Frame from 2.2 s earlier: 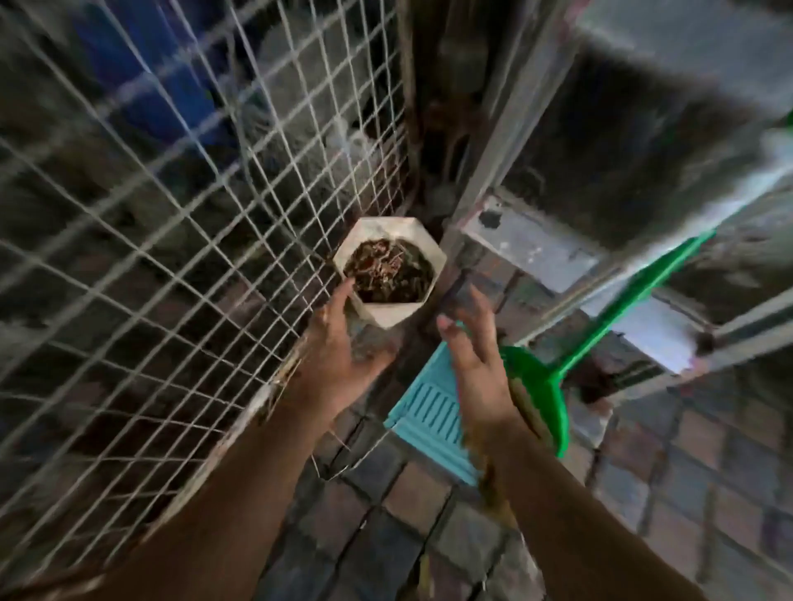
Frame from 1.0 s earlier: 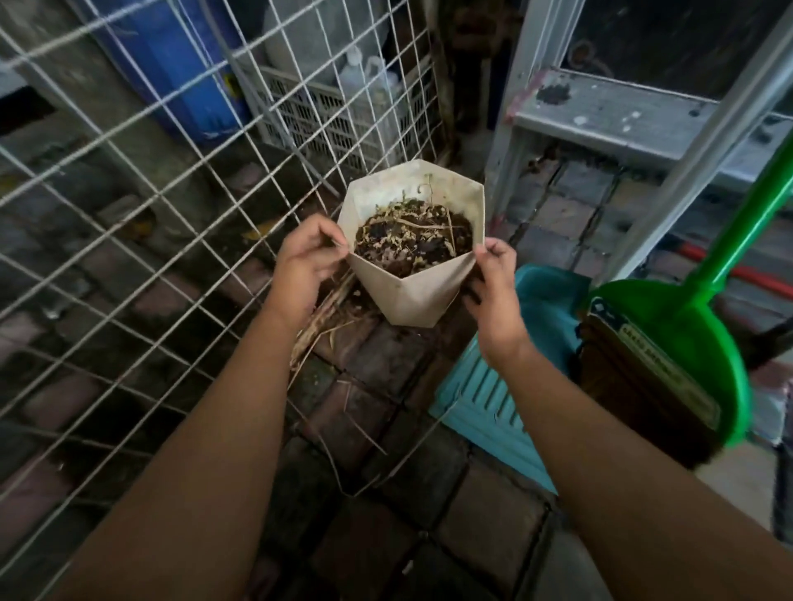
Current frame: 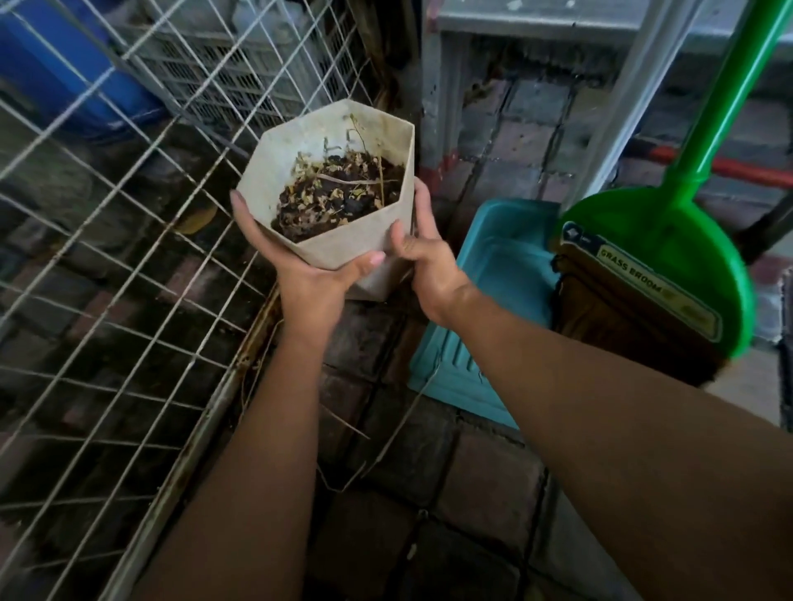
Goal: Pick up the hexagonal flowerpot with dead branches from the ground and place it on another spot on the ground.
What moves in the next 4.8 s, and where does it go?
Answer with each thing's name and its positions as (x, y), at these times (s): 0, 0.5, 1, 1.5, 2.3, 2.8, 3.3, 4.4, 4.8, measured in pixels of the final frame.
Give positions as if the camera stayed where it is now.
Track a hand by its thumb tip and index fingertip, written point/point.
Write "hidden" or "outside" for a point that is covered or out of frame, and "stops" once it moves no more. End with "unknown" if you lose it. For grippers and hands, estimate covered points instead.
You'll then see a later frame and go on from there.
beige hexagonal flowerpot with dead branches: (335, 196) (336, 203) (339, 200) outside outside outside hidden hidden hidden
left hand: (381, 254)/(245, 199) (381, 278)/(239, 202) (359, 260)/(212, 174) (275, 76)/outside unknown
right hand: (382, 229)/(397, 182) (358, 279)/(396, 189) (363, 266)/(406, 181) (293, 67)/(388, 20) unknown

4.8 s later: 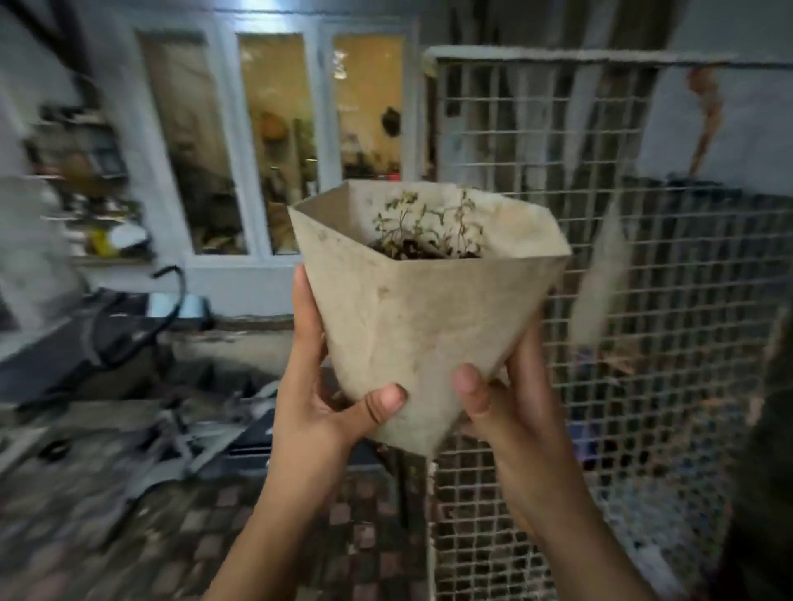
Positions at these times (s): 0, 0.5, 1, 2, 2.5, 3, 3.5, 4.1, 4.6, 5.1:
beige hexagonal flowerpot with dead branches: (424, 310) (90, 291) (21, 280) outside outside outside outside outside outside outside
left hand: (412, 380)/(297, 258) (98, 330)/outside (46, 304)/outside outside outside outside outside outside outside outside
right hand: (456, 362)/(523, 269) (118, 327)/(177, 270) (61, 300)/(80, 259) outside outside outside outside (6, 476)/(20, 457) (4, 481)/(14, 464) outside/(8, 460)

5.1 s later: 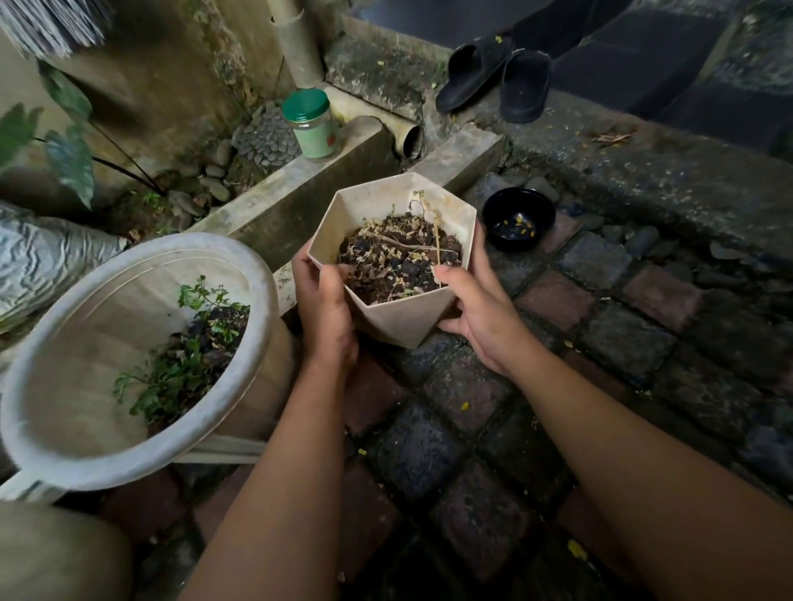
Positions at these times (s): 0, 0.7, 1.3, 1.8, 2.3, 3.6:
beige hexagonal flowerpot with dead branches: (394, 258) (372, 255) (399, 236) (407, 233) (419, 226) (389, 219)
left hand: (343, 260)/(332, 242) (342, 271)/(309, 262) (417, 273)/(367, 272) (424, 267)/(373, 270) (445, 271)/(403, 270) (429, 255)/(386, 260)
right hand: (431, 271)/(458, 213) (433, 225)/(426, 184) (465, 217)/(447, 184) (473, 223)/(460, 182) (480, 212)/(476, 174) (450, 218)/(451, 185)

